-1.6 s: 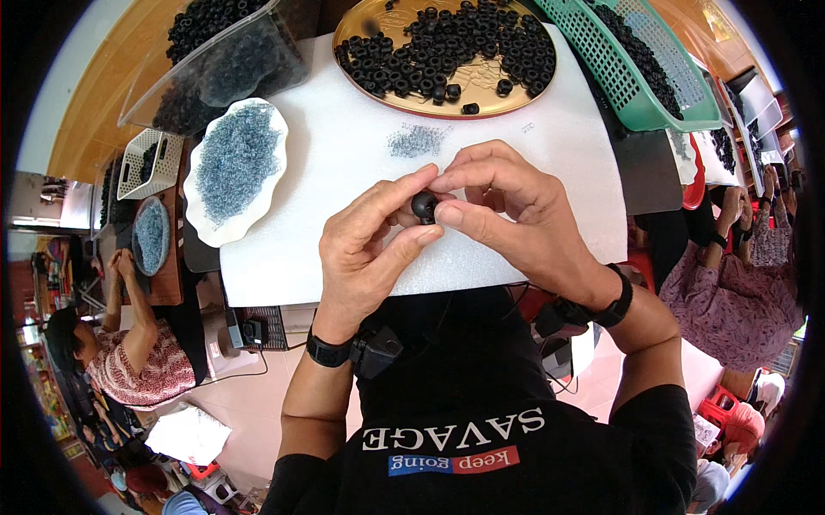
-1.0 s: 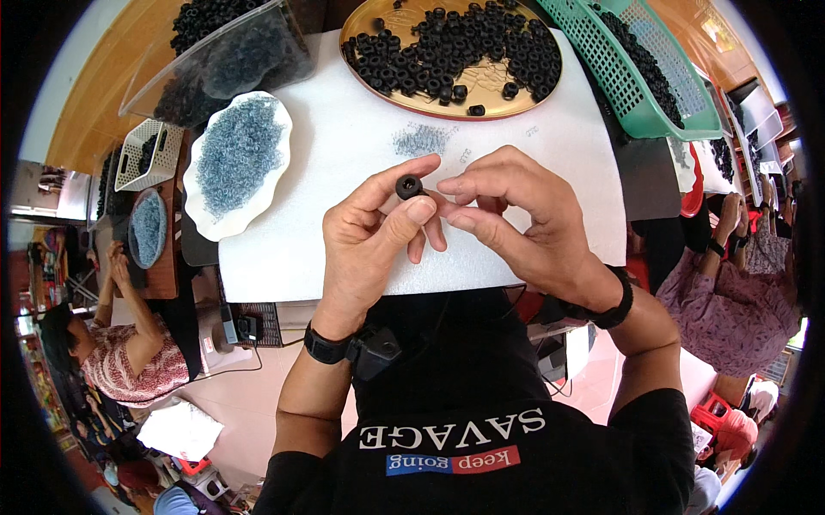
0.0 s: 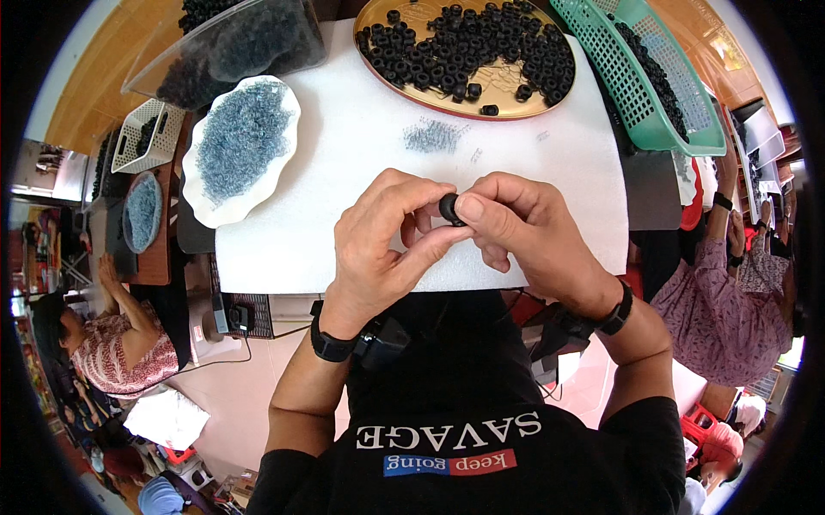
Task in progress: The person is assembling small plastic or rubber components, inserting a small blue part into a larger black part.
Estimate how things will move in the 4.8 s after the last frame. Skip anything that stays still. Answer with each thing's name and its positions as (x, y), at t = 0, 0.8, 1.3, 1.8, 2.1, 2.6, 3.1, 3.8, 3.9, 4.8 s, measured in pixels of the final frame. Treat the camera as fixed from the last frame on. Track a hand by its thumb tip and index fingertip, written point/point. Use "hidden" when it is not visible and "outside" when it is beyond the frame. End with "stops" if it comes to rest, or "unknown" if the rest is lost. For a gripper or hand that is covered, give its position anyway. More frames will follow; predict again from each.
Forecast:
black ring-shaped housing: (451, 207) (458, 223) (455, 209) (449, 203) (442, 199) (442, 202) (447, 211) (446, 220) (445, 220) (434, 210)
left hand: (465, 232)/(450, 189) (466, 249)/(461, 200) (465, 239)/(460, 190) (451, 221)/(453, 182) (446, 223)/(445, 182) (444, 223)/(448, 184) (446, 230)/(453, 193) (450, 241)/(450, 208) (449, 243)/(450, 208) (442, 232)/(445, 197)
right hand: (468, 201)/(452, 218) (457, 265)/(443, 191) (473, 201)/(450, 219) (460, 206)/(453, 206) (443, 252)/(434, 167) (445, 244)/(428, 161) (448, 249)/(434, 178) (443, 269)/(425, 191) (441, 268)/(431, 192) (435, 253)/(427, 190)

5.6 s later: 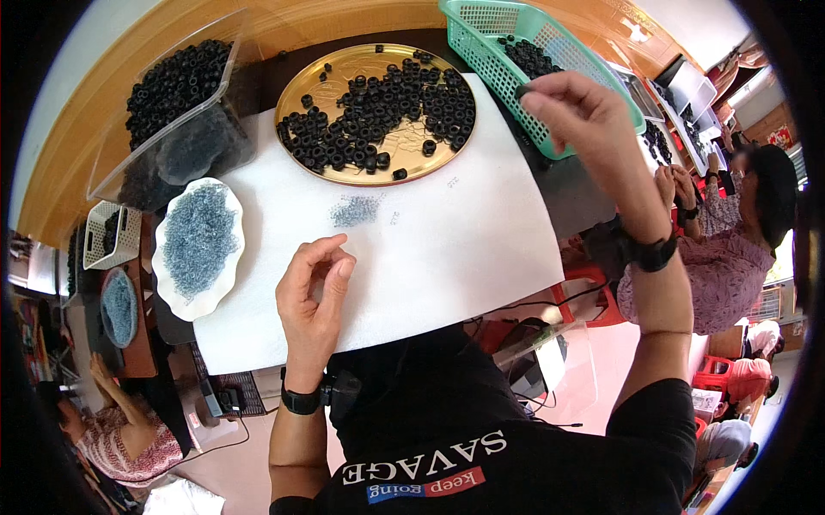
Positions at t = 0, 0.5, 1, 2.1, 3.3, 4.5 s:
black ring-shaped housing: (400, 174) (400, 174) (396, 173) (329, 250) (341, 253) (354, 262)
small thin coil spring: (394, 218) (394, 218) (394, 218) (394, 218) (404, 220) (355, 271)
left hand: (354, 266)/(346, 241) (336, 258)/(342, 248) (344, 260)/(350, 247) (337, 262)/(329, 239) (350, 265)/(346, 239) (366, 273)/(363, 249)
right hand: (530, 102)/(526, 95) (486, 87)/(482, 81) (406, 173)/(413, 167) (425, 205)/(422, 197) (414, 222)/(408, 215) (377, 269)/(376, 263)

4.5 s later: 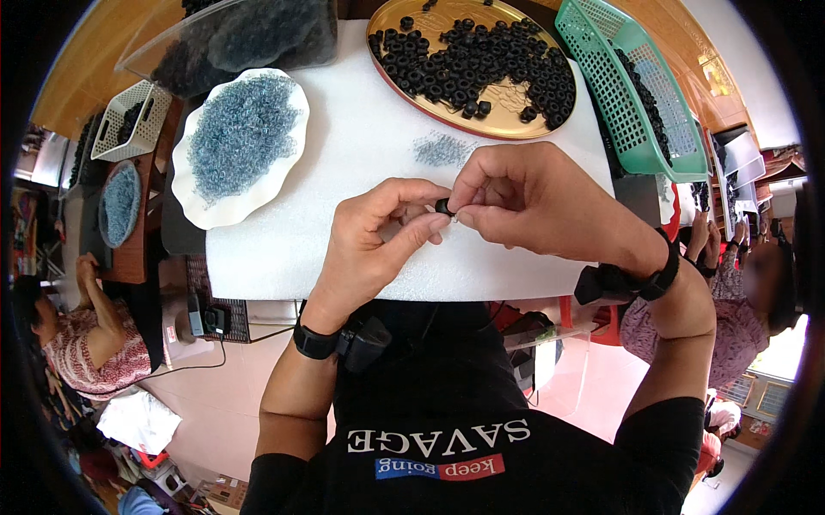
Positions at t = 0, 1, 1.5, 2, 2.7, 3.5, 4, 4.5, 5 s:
black ring-shaped housing: (445, 207) (435, 209) (433, 209) (427, 217) (425, 217) (430, 207) (431, 205) (430, 196) (426, 195)
small black and blue plug: hidden hidden hidden hidden hidden hidden (508, 83) (518, 150) (458, 175)
left hand: (442, 222)/(445, 195) (432, 227)/(438, 199) (424, 228)/(431, 197) (419, 233)/(427, 202) (418, 233)/(423, 201) (420, 223)/(423, 194) (420, 220)/(425, 195) (421, 211)/(423, 183) (423, 214)/(427, 179)
right hand: (467, 222)/(464, 215) (450, 204)/(461, 200) (506, 80)/(511, 81) (508, 81)/(503, 76) (508, 89)/(507, 85) (505, 87)/(499, 82) (515, 94)/(505, 83) (533, 154)/(498, 130) (475, 177)/(456, 165)

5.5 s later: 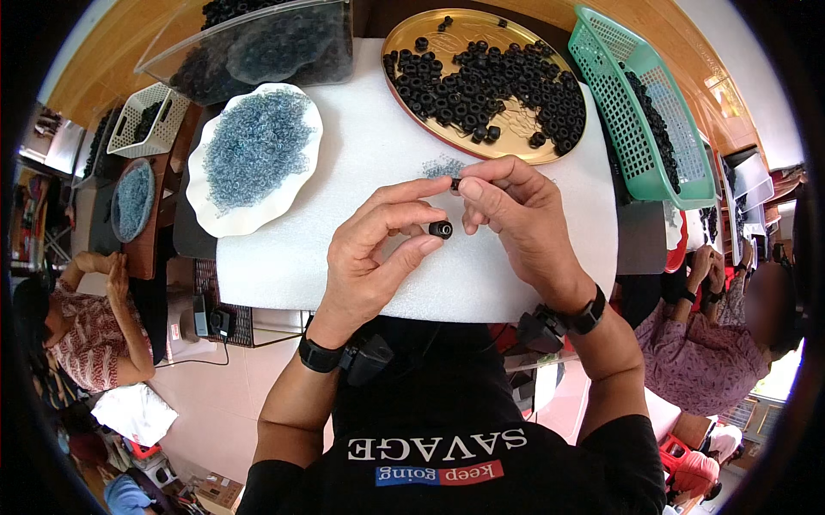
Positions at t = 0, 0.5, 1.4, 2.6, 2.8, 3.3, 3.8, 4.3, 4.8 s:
black ring-shaped housing: (441, 229) (437, 214) (437, 206) (443, 214) stops
small black and blue plug: (456, 184) (453, 211) (446, 207) (453, 215) (460, 210) (456, 215) stops
left hand: (435, 243)/(443, 213) (429, 227)/(438, 197) (436, 222)/(445, 191) (446, 231)/(447, 201) stops
right hand: (471, 192)/(460, 176) (467, 220)/(459, 199) (459, 219)/(452, 202) (467, 220)/(462, 205) (471, 219)/(467, 201) (467, 221)/(464, 208) (461, 224)/(453, 207) (466, 222)/(462, 206) (463, 224)/(457, 211)

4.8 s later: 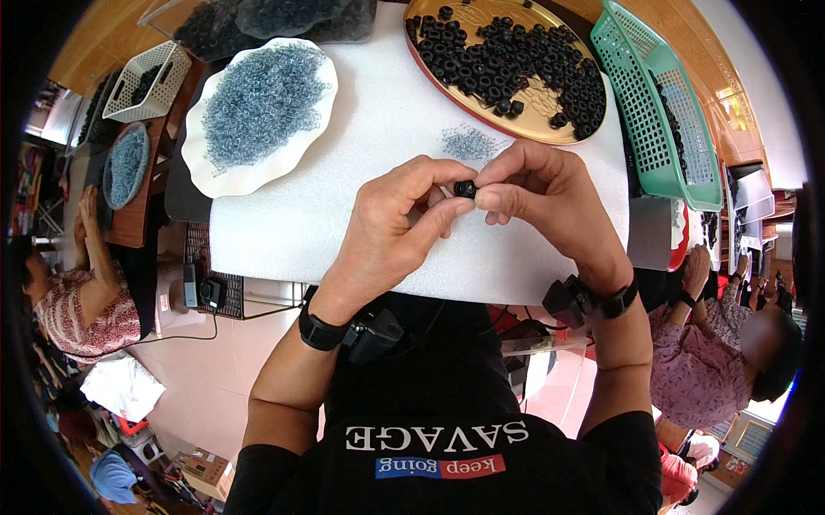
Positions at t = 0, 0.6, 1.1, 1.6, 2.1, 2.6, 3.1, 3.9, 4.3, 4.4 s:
black ring-shaped housing: (464, 189) (464, 187) (465, 190) (484, 225) (516, 255) (533, 247) (537, 260) (529, 237) (511, 215) (510, 214)
left hand: (467, 205)/(471, 177) (469, 205)/(472, 177) (469, 206)/(471, 180) (483, 242)/(491, 208) (509, 267)/(524, 235) (525, 258)/(546, 227) (533, 272)/(551, 240) (515, 260)/(542, 217) (502, 240)/(525, 196) (500, 238)/(521, 194)
right hand: (486, 198)/(478, 183) (496, 193)/(481, 176) (486, 188)/(477, 178) (510, 217)/(483, 230) (542, 260)/(503, 251) (559, 249)/(512, 242) (569, 256)/(520, 257) (557, 252)/(512, 223) (540, 224)/(503, 200) (541, 222)/(503, 199)

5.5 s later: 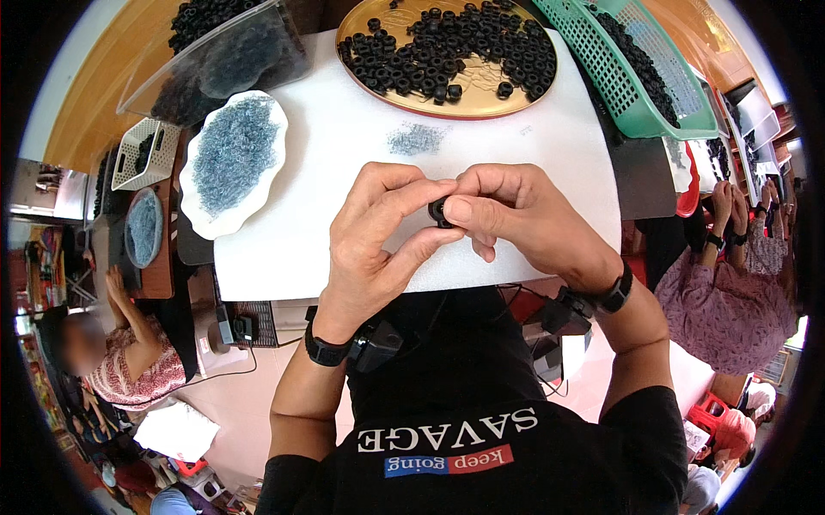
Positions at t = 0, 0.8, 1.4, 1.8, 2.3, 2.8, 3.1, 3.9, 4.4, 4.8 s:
small thin coil spring: (525, 130) (525, 130) (525, 130) (525, 130) (528, 129) (497, 147) (494, 150) hidden hidden hidden
black ring-shaped housing: (504, 90) (504, 90) (504, 90) (504, 90) (504, 90) (504, 90) (504, 92) (453, 195) (417, 183) (416, 182)
left hand: (452, 233)/(446, 182) (452, 236)/(450, 195) (445, 229)/(446, 179) (412, 190)/(412, 162) (414, 192)/(416, 168) (421, 194)/(422, 172) (420, 195)/(421, 173) (448, 212)/(454, 175) (415, 198)/(418, 167) (413, 199)/(406, 167)
right hand: (455, 203)/(446, 224) (433, 269)/(414, 183) (446, 210)/(430, 176) (668, 62)/(664, 47) (543, 132)/(539, 123) (507, 147)/(509, 137) (517, 92)/(511, 84) (469, 206)/(462, 188) (521, 124)/(516, 118) (515, 139)/(506, 127)

